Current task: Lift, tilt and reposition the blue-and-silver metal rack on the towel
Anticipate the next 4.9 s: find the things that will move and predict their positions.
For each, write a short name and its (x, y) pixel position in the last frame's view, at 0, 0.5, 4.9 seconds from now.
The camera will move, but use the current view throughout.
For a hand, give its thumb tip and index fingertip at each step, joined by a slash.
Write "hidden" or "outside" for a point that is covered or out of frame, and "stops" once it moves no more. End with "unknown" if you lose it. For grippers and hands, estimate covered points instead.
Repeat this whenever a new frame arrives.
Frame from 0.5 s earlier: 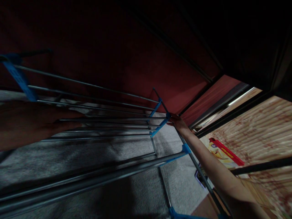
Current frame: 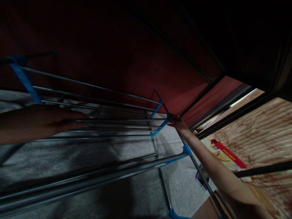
blue-and-silver metal rack: (107, 137) (102, 139) (106, 143)
left hand: (82, 125)/(82, 117) (85, 118)/(87, 118) outside
right hand: (170, 119)/(169, 115) (168, 119)/(167, 115) (158, 121)/(153, 120)

